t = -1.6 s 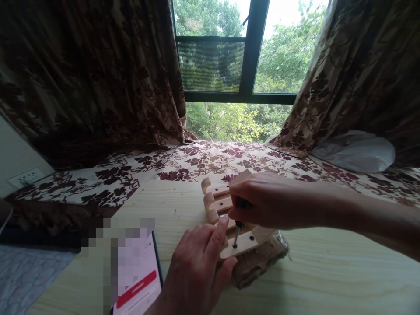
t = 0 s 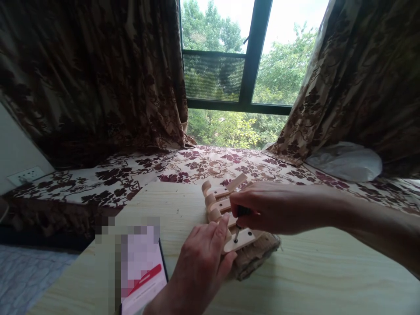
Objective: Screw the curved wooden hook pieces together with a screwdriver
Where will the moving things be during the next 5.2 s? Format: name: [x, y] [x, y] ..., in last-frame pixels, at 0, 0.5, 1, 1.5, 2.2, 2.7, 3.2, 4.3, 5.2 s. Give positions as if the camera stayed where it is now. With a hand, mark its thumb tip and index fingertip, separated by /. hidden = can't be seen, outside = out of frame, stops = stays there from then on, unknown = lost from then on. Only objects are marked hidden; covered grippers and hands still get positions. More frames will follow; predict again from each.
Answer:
right hand: [245, 217]/[245, 220] [242, 212]/[242, 214] [236, 206]/[243, 208] [235, 206]/[240, 209] [233, 206]/[240, 210] [236, 206]/[240, 210] [238, 207]/[242, 215] [239, 211]/[244, 214] [234, 207]/[242, 209]

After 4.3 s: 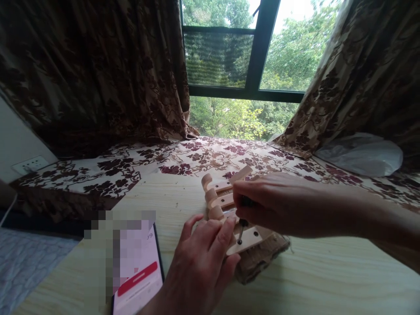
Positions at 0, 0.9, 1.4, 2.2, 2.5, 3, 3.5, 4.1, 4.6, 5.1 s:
right hand: [244, 210]/[251, 213] [238, 205]/[248, 208] [236, 202]/[247, 207] [237, 207]/[249, 210] [238, 208]/[247, 213] [237, 210]/[243, 211] [245, 211]/[252, 213] [239, 206]/[252, 213] [230, 203]/[244, 209] [230, 199]/[244, 205]

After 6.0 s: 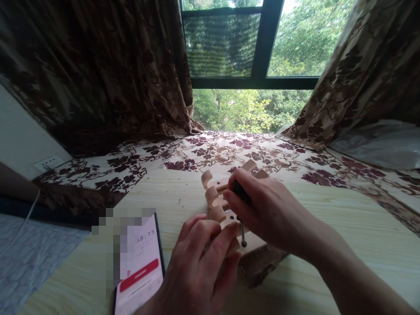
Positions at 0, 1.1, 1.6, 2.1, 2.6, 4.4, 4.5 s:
black-handled screwdriver: [241, 206] [239, 216] [239, 215] [237, 218] [235, 218] hidden hidden
left hand: [229, 246]/[240, 224] [222, 243]/[228, 214] [226, 246]/[228, 214] [224, 244]/[226, 213] [224, 243]/[226, 217] stops
right hand: [229, 193]/[237, 199] [246, 221]/[245, 218] [238, 210]/[247, 208] [235, 208]/[247, 212] [237, 215]/[241, 221] unknown

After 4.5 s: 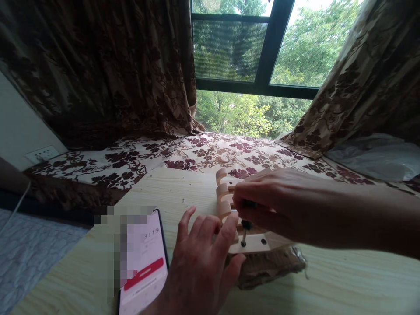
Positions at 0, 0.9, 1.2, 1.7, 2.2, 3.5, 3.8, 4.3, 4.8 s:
black-handled screwdriver: hidden [250, 218] [250, 227] [253, 218] [251, 217] [253, 218] [243, 214] [240, 211] [234, 213]
left hand: [236, 246]/[241, 218] [234, 248]/[241, 217] [235, 245]/[240, 217] [234, 247]/[242, 219] [237, 249]/[242, 219] [227, 242]/[239, 214] [222, 235]/[228, 206] [227, 238]/[228, 207] [229, 246]/[231, 217]

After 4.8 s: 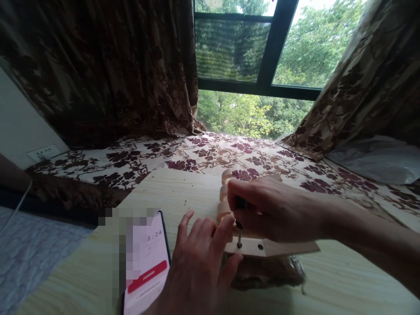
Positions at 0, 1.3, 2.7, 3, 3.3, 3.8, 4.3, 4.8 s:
black-handled screwdriver: [240, 218] [253, 224] [248, 224] [250, 225] [250, 225] [251, 230] [247, 224] [248, 225]
wooden rack with curved hooks: [254, 219] [255, 225] [254, 223] [254, 224] [255, 224] [255, 226] stops
left hand: [234, 250]/[235, 221] [233, 278]/[242, 264] [237, 287]/[244, 264] [239, 288]/[244, 267] [238, 287]/[245, 268] [235, 288]/[244, 271] stops
right hand: [240, 216]/[242, 216] [243, 220]/[258, 224] [238, 218]/[247, 218] [244, 221]/[248, 219] [244, 221]/[254, 220] [244, 218]/[252, 220] [241, 216]/[248, 217] [249, 220]/[253, 221]

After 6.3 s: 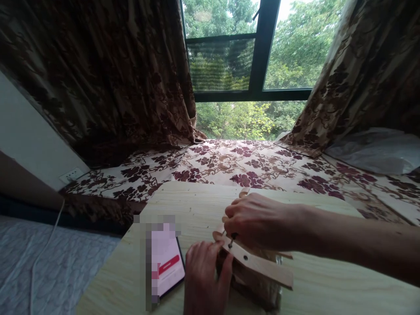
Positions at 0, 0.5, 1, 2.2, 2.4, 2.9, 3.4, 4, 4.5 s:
left hand: [225, 258]/[224, 248] [230, 263]/[227, 249] [228, 267]/[229, 254] [223, 267]/[229, 254] [223, 266]/[229, 254] [226, 275]/[230, 257] [227, 274]/[232, 259] [225, 273]/[229, 258] [229, 279]/[231, 260]
right hand: [233, 233]/[239, 240] [237, 233]/[238, 236] [235, 233]/[241, 233] [234, 236]/[237, 239] [237, 233]/[241, 232] [235, 234]/[237, 239] [236, 235]/[237, 242] [244, 232]/[238, 233] [239, 230]/[242, 232]

